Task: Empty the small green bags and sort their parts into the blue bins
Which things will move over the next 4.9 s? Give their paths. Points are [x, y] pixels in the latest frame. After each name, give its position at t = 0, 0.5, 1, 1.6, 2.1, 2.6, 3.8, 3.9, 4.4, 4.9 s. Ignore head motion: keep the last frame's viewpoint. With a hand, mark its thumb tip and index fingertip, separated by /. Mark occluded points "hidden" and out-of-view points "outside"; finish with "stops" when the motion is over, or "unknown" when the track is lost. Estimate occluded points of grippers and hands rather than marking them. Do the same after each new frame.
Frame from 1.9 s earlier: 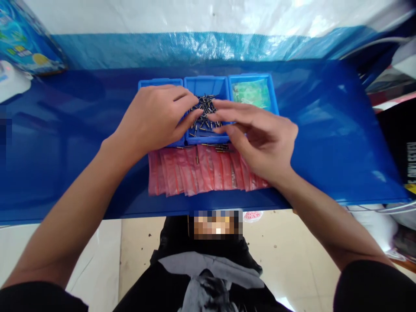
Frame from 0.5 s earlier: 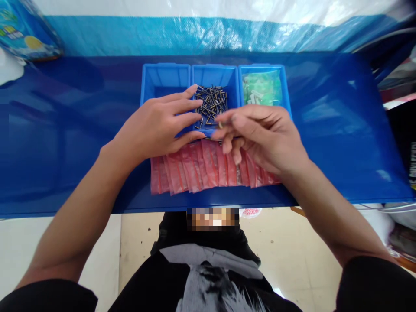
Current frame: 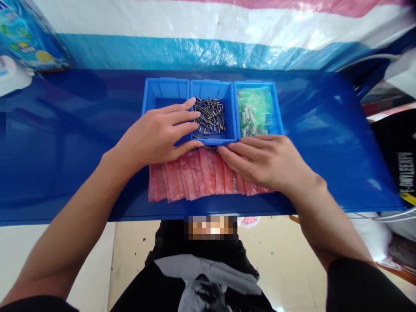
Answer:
small dark metal pin: hidden [215, 150] [228, 143] hidden hidden hidden hidden hidden hidden hidden
small dark metal pin: hidden hidden hidden hidden [215, 151] [223, 152] hidden hidden hidden hidden
right hand: [231, 154]/[224, 153] [223, 157]/[220, 156] [235, 144]/[228, 137] [225, 156]/[220, 157] [229, 158]/[217, 157] [230, 153]/[224, 157] [218, 157]/[211, 157] [218, 157]/[212, 158] [235, 143]/[228, 127] [224, 160]/[214, 158]

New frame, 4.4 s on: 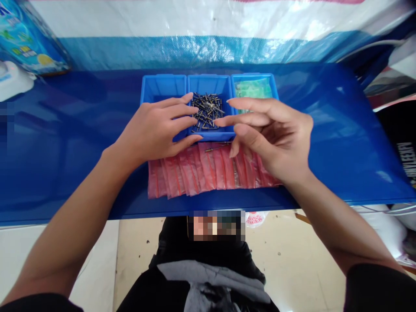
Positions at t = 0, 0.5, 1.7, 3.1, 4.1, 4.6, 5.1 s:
left hand: [199, 139]/[199, 127] [200, 138]/[198, 125] [200, 138]/[197, 127] [200, 140]/[198, 125] [200, 139]/[198, 126] [199, 140]/[197, 126] [196, 126]/[200, 122]
right hand: [234, 132]/[226, 115] [224, 153]/[214, 151] [240, 133]/[236, 128] [234, 147]/[226, 151] [233, 146]/[226, 152] [227, 145]/[226, 143] [225, 151]/[211, 97]

